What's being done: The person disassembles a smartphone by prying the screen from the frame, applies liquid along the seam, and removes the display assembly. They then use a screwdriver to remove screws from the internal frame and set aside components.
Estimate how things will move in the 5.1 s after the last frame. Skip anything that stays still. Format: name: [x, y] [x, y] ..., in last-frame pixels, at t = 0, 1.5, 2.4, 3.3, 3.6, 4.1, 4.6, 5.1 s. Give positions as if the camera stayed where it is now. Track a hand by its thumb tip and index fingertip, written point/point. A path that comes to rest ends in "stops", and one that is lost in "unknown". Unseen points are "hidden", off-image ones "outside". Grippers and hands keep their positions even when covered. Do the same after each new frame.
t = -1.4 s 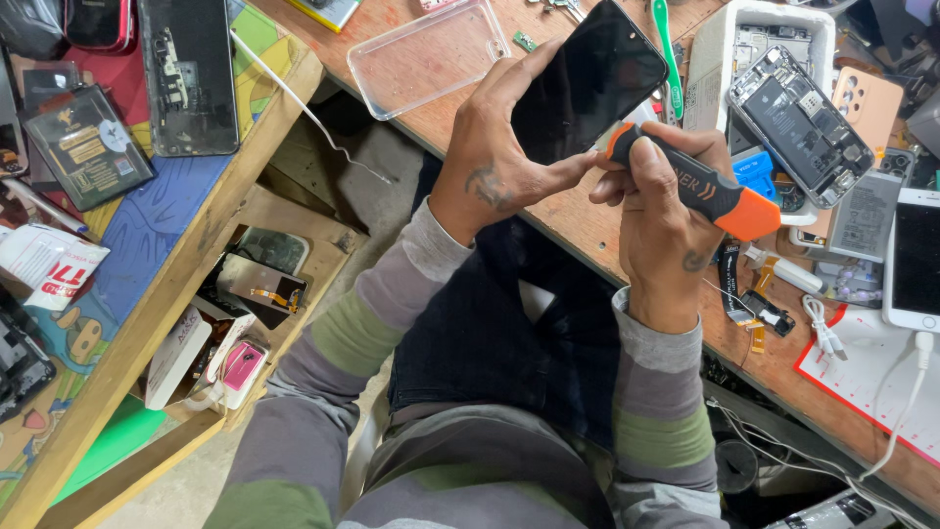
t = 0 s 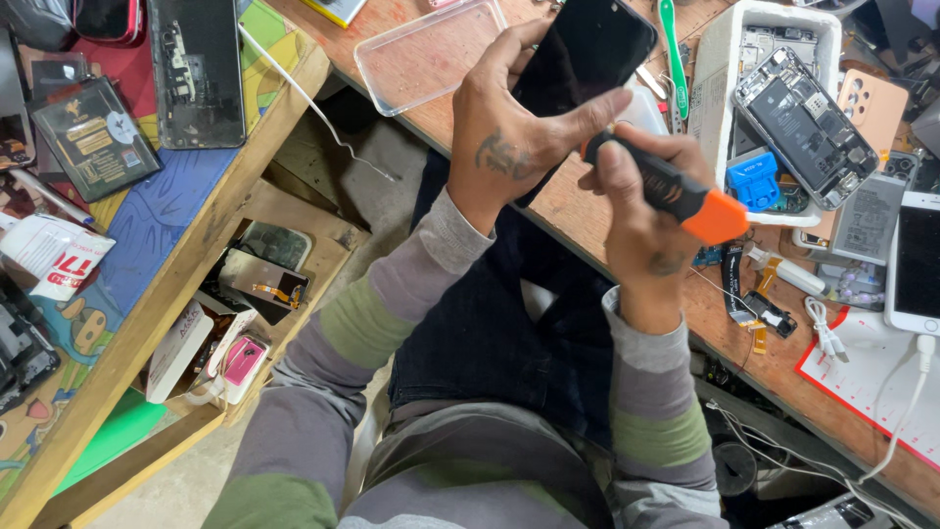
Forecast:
orange and black pry tool: [668, 187] [791, 226] [769, 172] [785, 126] [782, 136] [776, 117] [766, 123] [640, 98]
dark glass display panel with flex cable: [582, 66] [574, 141] [566, 172] [568, 174] [567, 174] [568, 177] [565, 181] [547, 115]
white and black display backlight frame: [582, 66] [574, 141] [566, 172] [568, 174] [567, 174] [568, 177] [565, 181] [577, 96]
left hand: [616, 99]/[570, 28] [596, 203]/[600, 79] [580, 226]/[608, 110] [590, 229]/[611, 113] [596, 237]/[609, 111] [600, 239]/[611, 115] [596, 243]/[610, 124] [558, 185]/[539, 49]
right hand: [614, 148]/[627, 138] [706, 182]/[723, 175] [681, 164]/[711, 146] [704, 132]/[722, 128] [700, 139]/[719, 125] [697, 128]/[708, 121] [699, 138]/[709, 123] [634, 147]/[669, 79]

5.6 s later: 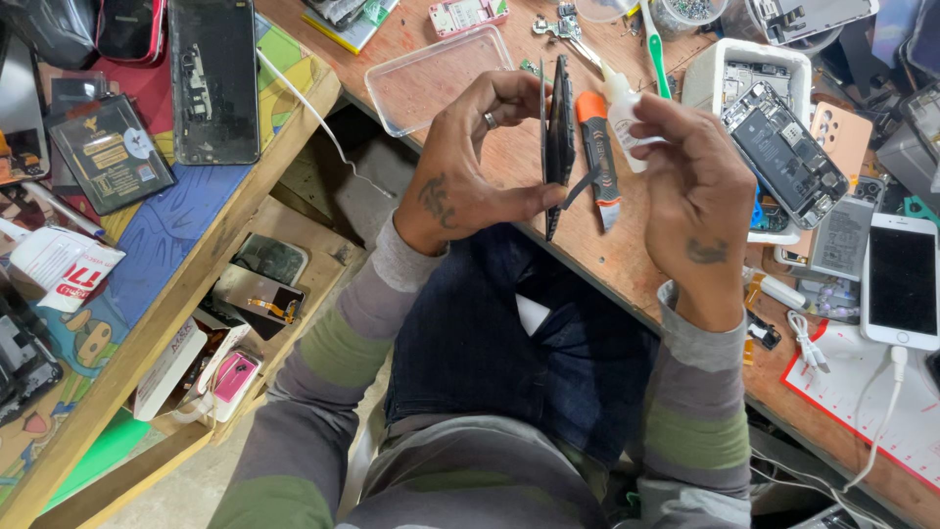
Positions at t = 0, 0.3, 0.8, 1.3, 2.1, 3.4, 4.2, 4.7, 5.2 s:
dark glass display panel with flex cable: [545, 135] [563, 145] [558, 160] [546, 145] [484, 112] [542, 109] [561, 110] [559, 105] [574, 96]
white and black display backlight frame: [561, 135] [581, 148] [575, 163] [602, 167] [674, 164] [658, 181] [651, 184] [645, 178] [611, 112]
left hand: [560, 199]/[544, 87] [566, 224]/[558, 102] [557, 233]/[556, 118] [553, 215]/[543, 98] [554, 236]/[527, 125] [551, 244]/[538, 112] [552, 239]/[532, 111] [555, 231]/[535, 108] [568, 199]/[573, 106]
right hand: [642, 161]/[639, 107] [548, 238]/[588, 112] [548, 239]/[583, 127] [564, 238]/[604, 119] [646, 225]/[685, 105] [557, 253]/[676, 101] [546, 255]/[666, 102] [544, 251]/[662, 103] [565, 227]/[606, 105]

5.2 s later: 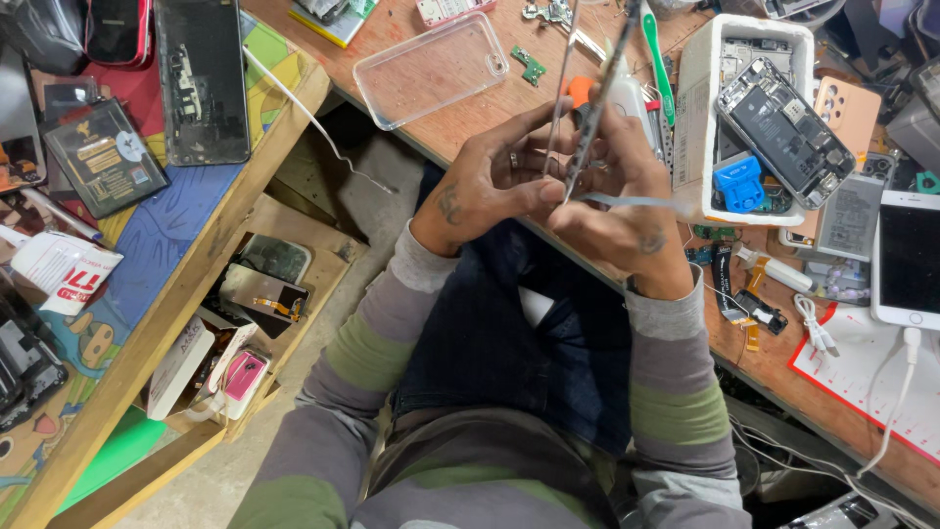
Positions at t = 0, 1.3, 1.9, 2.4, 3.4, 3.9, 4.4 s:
dark glass display panel with flex cable: [561, 85] [482, 75] [508, 90] [488, 85] [512, 94] [515, 92] [501, 91]
white and black display backlight frame: [599, 100] [519, 87] [527, 93] [511, 90] [523, 97] stops
left hand: [558, 191]/[562, 95] [498, 161]/[512, 91] [523, 181]/[510, 84] [523, 166]/[504, 85] [538, 179]/[505, 85] [539, 177]/[509, 88] [529, 172]/[505, 89]
right hand: [555, 220]/[596, 92] [545, 206]/[571, 145] [539, 197]/[547, 175] [546, 197]/[541, 169] [544, 181]/[558, 180] [550, 181]/[553, 166] [564, 177]/[563, 141]

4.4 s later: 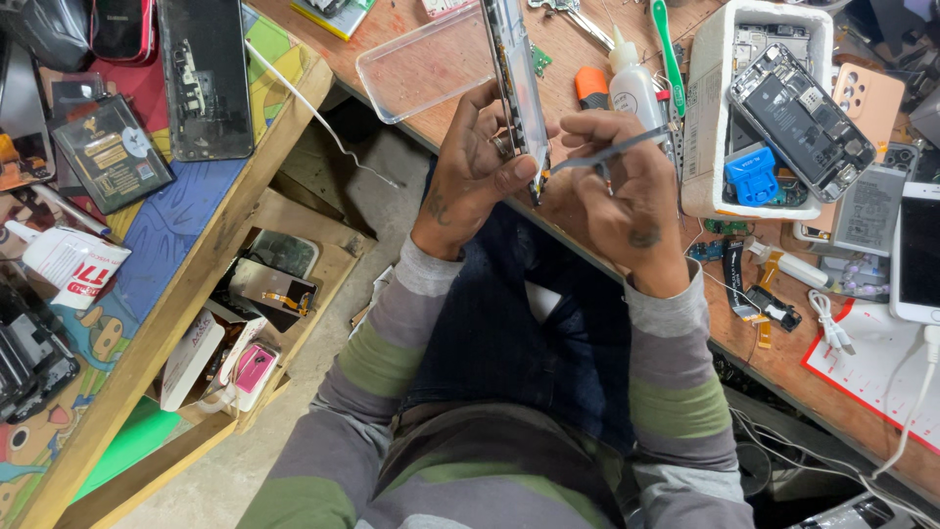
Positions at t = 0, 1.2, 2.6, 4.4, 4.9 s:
dark glass display panel with flex cable: [504, 81] [497, 71] [408, 54] hidden hidden
white and black display backlight frame: [523, 88] [544, 87] [542, 80] [506, 125] [481, 132]
left hand: [531, 165]/[508, 79] [533, 158]/[505, 67] [402, 122]/[433, 63] [104, 49]/[76, 33] unknown
right hand: [568, 170]/[567, 132] [558, 197]/[587, 97] [653, 152]/[620, 87] [611, 149]/[570, 117] [603, 148]/[560, 123]

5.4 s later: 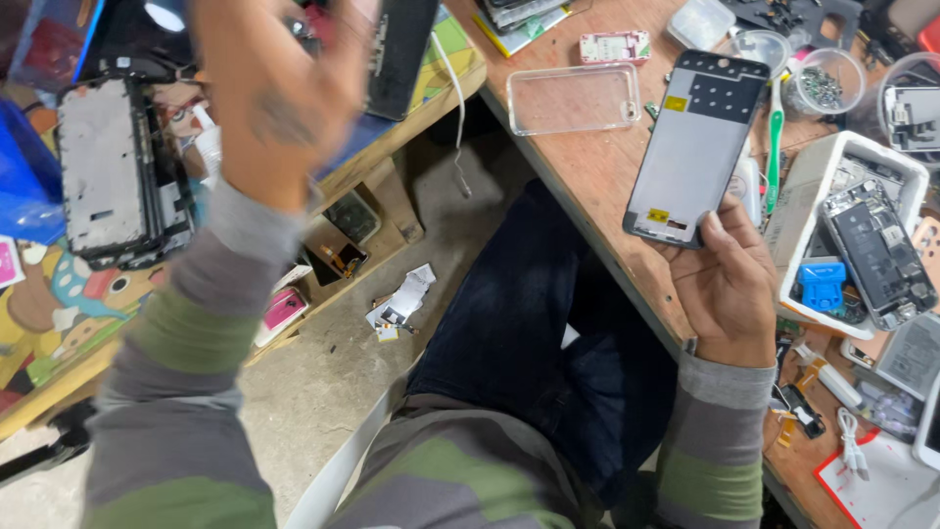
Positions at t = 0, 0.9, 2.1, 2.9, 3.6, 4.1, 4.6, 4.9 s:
white and black display backlight frame: [696, 150] [688, 146] [135, 193] stops
right hand: [713, 219]/[697, 187] [696, 208]/[675, 190] [354, 296]/[339, 264] [377, 297]/[363, 261] [625, 231]/[635, 199] [646, 251]/[666, 225] [637, 260]/[660, 234] [634, 263]/[656, 237]

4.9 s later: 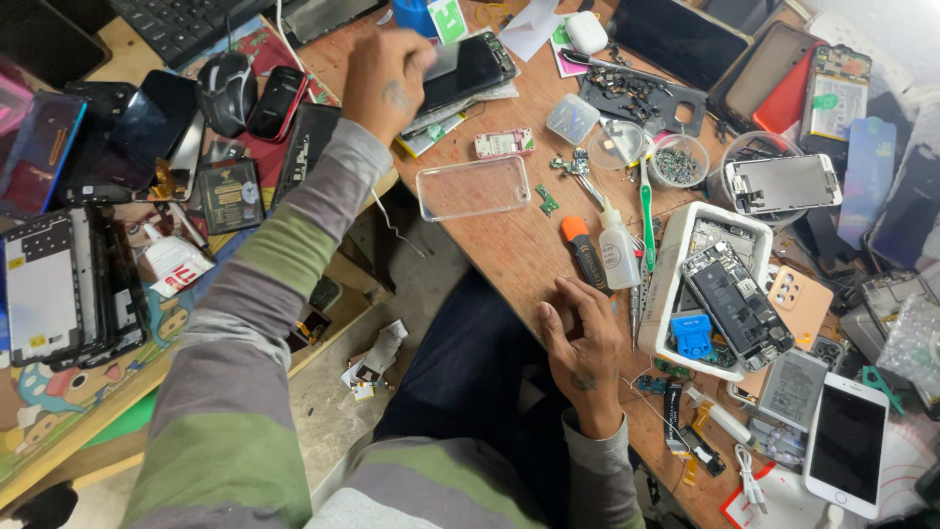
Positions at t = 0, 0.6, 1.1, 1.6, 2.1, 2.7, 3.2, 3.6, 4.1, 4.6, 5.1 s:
small translucent plastic card: [438, 59] hidden hidden [357, 71] stops
smartphone body frame: [452, 73] [455, 70] [461, 69] [577, 272] [540, 252] [539, 236] [547, 235] [549, 241] [534, 244] [516, 246] [500, 250]
black phone back cover: [452, 73] [455, 70] [461, 69] [577, 272] [540, 252] [543, 236] [551, 235] [554, 239] [580, 236] [585, 245] [598, 252]
left hand: [429, 54]/[425, 53] [452, 120]/[432, 38] [460, 121]/[448, 28] [534, 300]/[562, 187] [521, 246]/[567, 244] [531, 240]/[554, 223] [565, 256]/[530, 207] [575, 299]/[538, 211] [531, 286]/[540, 273] [499, 267]/[527, 239] [490, 259]/[509, 232]
right hand: [545, 305]/[563, 280] [545, 304]/[563, 279] [555, 303]/[575, 275] [604, 303]/[638, 256] [549, 312]/[584, 275] [543, 309]/[562, 280] [576, 310]/[588, 270] [582, 306]/[604, 275] [608, 306]/[615, 279] [611, 312]/[616, 292] [621, 321]/[629, 301]

